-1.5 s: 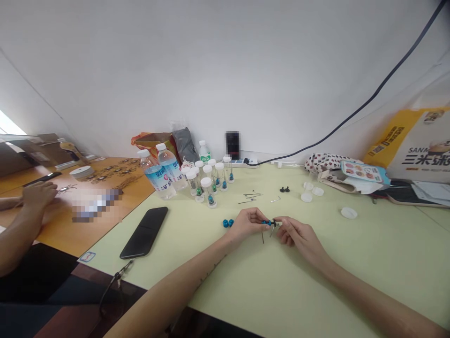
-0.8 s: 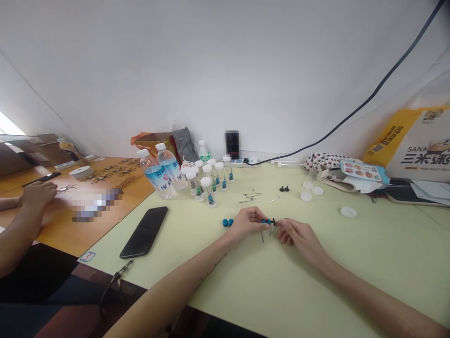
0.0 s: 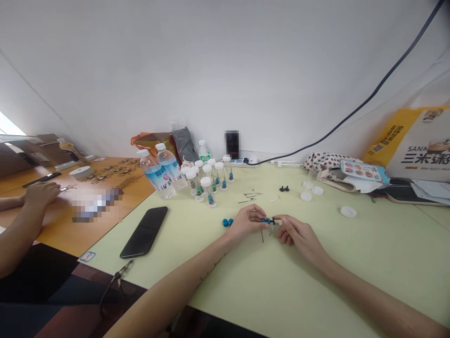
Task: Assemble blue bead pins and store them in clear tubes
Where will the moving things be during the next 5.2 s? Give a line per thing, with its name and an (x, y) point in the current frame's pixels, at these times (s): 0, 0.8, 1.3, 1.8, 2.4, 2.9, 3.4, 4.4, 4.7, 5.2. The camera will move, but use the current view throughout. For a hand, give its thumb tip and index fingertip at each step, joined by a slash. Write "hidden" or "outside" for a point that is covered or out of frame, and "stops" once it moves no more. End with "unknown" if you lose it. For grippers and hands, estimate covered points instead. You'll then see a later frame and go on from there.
right hand: (285, 220)/(274, 219) (284, 220)/(274, 218) (284, 220)/(273, 221) (284, 220)/(273, 222) (283, 220)/(274, 225) (284, 220)/(274, 221) (284, 220)/(274, 222) (284, 219)/(273, 220) (283, 220)/(273, 224) (276, 227)/(273, 222)

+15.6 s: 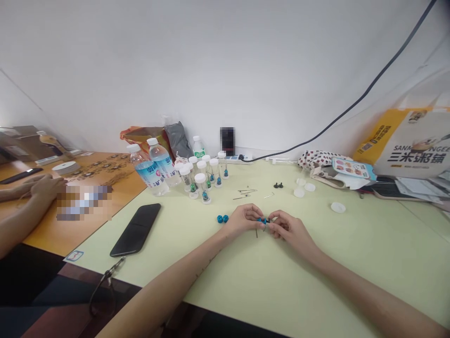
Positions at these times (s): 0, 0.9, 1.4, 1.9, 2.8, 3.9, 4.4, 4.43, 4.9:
right hand: (271, 223)/(269, 222) (273, 219)/(270, 225) (277, 215)/(270, 220) stops

